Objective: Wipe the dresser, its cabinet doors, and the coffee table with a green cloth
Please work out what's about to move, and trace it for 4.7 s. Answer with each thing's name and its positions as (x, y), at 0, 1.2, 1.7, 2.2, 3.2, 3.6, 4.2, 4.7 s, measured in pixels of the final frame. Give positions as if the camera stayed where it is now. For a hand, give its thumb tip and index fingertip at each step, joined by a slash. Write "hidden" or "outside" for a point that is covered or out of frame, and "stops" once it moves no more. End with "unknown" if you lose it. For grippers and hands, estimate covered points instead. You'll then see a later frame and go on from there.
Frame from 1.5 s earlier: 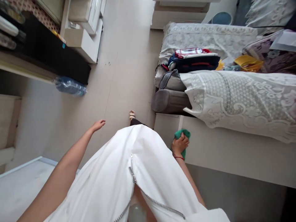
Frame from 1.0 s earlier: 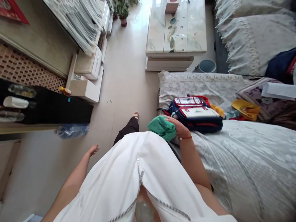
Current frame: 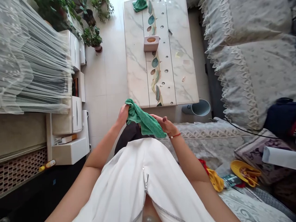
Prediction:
green cloth: (144, 120) (148, 65) (148, 89) (145, 101) (131, 78) (137, 106) (133, 69) (151, 63)
left hand: (132, 102)/(136, 107) (143, 72)/(144, 73) (143, 93)/(143, 92) (147, 103)/(147, 101) (133, 78)/(130, 77) (139, 107)/(138, 107) (134, 69)/(133, 66) (126, 100)/(127, 102)
right hand: (160, 118)/(144, 116) (160, 67)/(160, 67) (155, 92)/(154, 93) (149, 101)/(145, 100) (130, 79)/(126, 77) (137, 108)/(132, 107) (133, 67)/(131, 66) (150, 66)/(146, 65)

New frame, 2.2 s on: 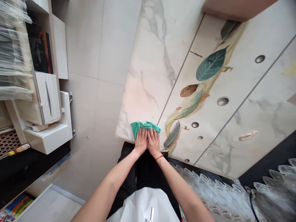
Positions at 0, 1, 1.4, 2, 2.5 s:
green cloth: (145, 129) (135, 81) (127, 134) (146, 60) (198, 61)
left hand: (146, 136)/(148, 129) (136, 83)/(134, 75) (131, 138)/(130, 131) (148, 59)/(150, 47) (109, 124)/(114, 121)
right hand: (150, 136)/(145, 128) (129, 84)/(124, 76) (125, 141)/(118, 136) (147, 58)/(143, 48) (190, 69)/(180, 61)

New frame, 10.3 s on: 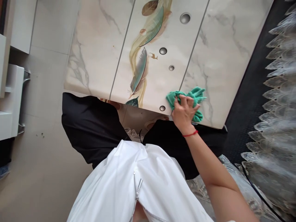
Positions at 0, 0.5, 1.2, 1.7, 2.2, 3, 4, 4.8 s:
green cloth: (186, 104) (176, 98) (145, 91) (121, 42) (123, 57) (122, 55) outside (100, 22)
right hand: (177, 106)/(172, 98) (170, 108)/(163, 100) (141, 99)/(131, 95) (111, 53)/(109, 43) (115, 59)/(116, 64) (114, 59)/(116, 62) outside unknown

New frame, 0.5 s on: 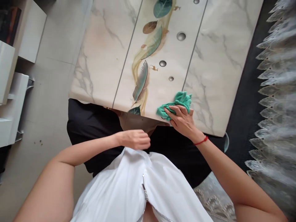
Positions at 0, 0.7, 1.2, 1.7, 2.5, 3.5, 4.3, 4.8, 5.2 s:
green cloth: (176, 107) (145, 100) (123, 55) (124, 69) (124, 66) (139, 16) (104, 38) (81, 53) (117, 97)
left hand: (147, 143)/(147, 144) (139, 146)/(138, 147) (141, 148)/(139, 148) (143, 150)/(142, 149) (136, 141)/(139, 140) (133, 143)/(133, 141) (132, 144)/(136, 143) (134, 150)/(138, 146) (134, 148)/(140, 145)
right hand: (171, 116)/(163, 108) (142, 108)/(132, 104) (114, 64)/(112, 56) (117, 70)/(118, 74) (116, 70)/(118, 73) outside/(124, 5) unknown

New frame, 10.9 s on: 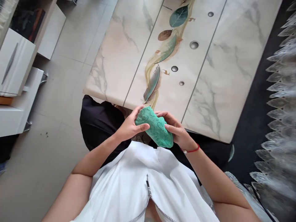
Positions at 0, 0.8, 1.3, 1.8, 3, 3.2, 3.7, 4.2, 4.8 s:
green cloth: (154, 126) (173, 95) (173, 83) (169, 83) (201, 50) (191, 81) (208, 76) (228, 31) (224, 79)
left hand: (152, 126)/(146, 108) (157, 101)/(159, 99) (169, 78)/(175, 68) (170, 86)/(173, 75) (205, 55)/(207, 51) (199, 81)/(201, 76) (213, 74)/(215, 70) (234, 34)/(236, 31) (229, 79)/(225, 80)
right hand: (165, 124)/(156, 115) (186, 106)/(176, 103) (170, 78)/(172, 67) (174, 85)/(173, 76) (204, 65)/(200, 60) (204, 82)/(197, 77) (219, 70)/(209, 72) (242, 30)/(236, 30) (243, 73)/(229, 79)

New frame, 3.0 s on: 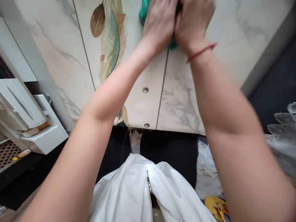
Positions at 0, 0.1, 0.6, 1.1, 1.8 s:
green cloth: (162, 18) (159, 78) (183, 60) outside (213, 50)
left hand: (169, 29)/(176, 10) (165, 81)/(171, 66) (187, 58)/(197, 40) outside (218, 54)/(219, 48)
right hand: (171, 49)/(167, 33) (174, 77)/(170, 65) (197, 46)/(189, 45) outside (245, 33)/(228, 41)

